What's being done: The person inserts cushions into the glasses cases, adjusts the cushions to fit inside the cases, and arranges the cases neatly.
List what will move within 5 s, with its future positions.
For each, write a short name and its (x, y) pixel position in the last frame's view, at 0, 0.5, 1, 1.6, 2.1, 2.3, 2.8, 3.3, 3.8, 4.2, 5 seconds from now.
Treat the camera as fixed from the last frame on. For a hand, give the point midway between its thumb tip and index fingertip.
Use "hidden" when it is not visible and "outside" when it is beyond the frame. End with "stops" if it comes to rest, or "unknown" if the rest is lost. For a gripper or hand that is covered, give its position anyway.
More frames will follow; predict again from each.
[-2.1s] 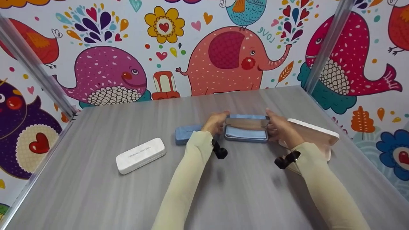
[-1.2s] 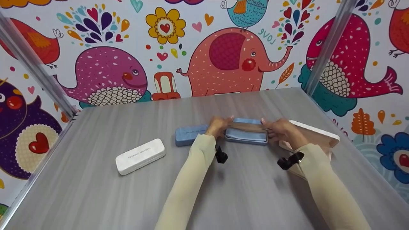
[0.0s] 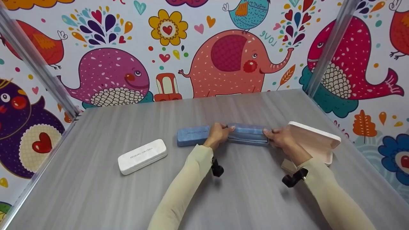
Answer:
cream cloth cushion: (288, 166) (288, 166) (288, 166) (288, 166) (288, 166) (288, 166) (288, 166) (288, 166) (314, 176) (312, 175) (310, 158)
left hand: (231, 133) (228, 135) (227, 137) (233, 134) (242, 129) (253, 133) (275, 146) (283, 157) (286, 161) (285, 165) (287, 150)
right hand: (263, 136) (264, 138) (265, 138) (265, 139) (278, 145) (287, 149) (306, 161) (319, 171) (321, 177) (319, 182) (322, 167)

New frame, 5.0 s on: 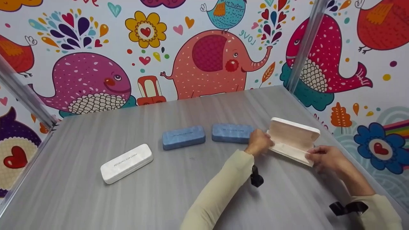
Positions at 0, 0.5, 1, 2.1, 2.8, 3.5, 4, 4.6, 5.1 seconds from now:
cream cloth cushion: (291, 153) (290, 140) (289, 143) (290, 145) (290, 145) (290, 145) (290, 145) hidden hidden
left hand: (271, 146) (271, 134) (270, 136) (272, 128) (276, 125) (276, 131) (275, 134) (273, 140) unknown
right hand: (305, 159) (306, 145) (305, 146) unknown

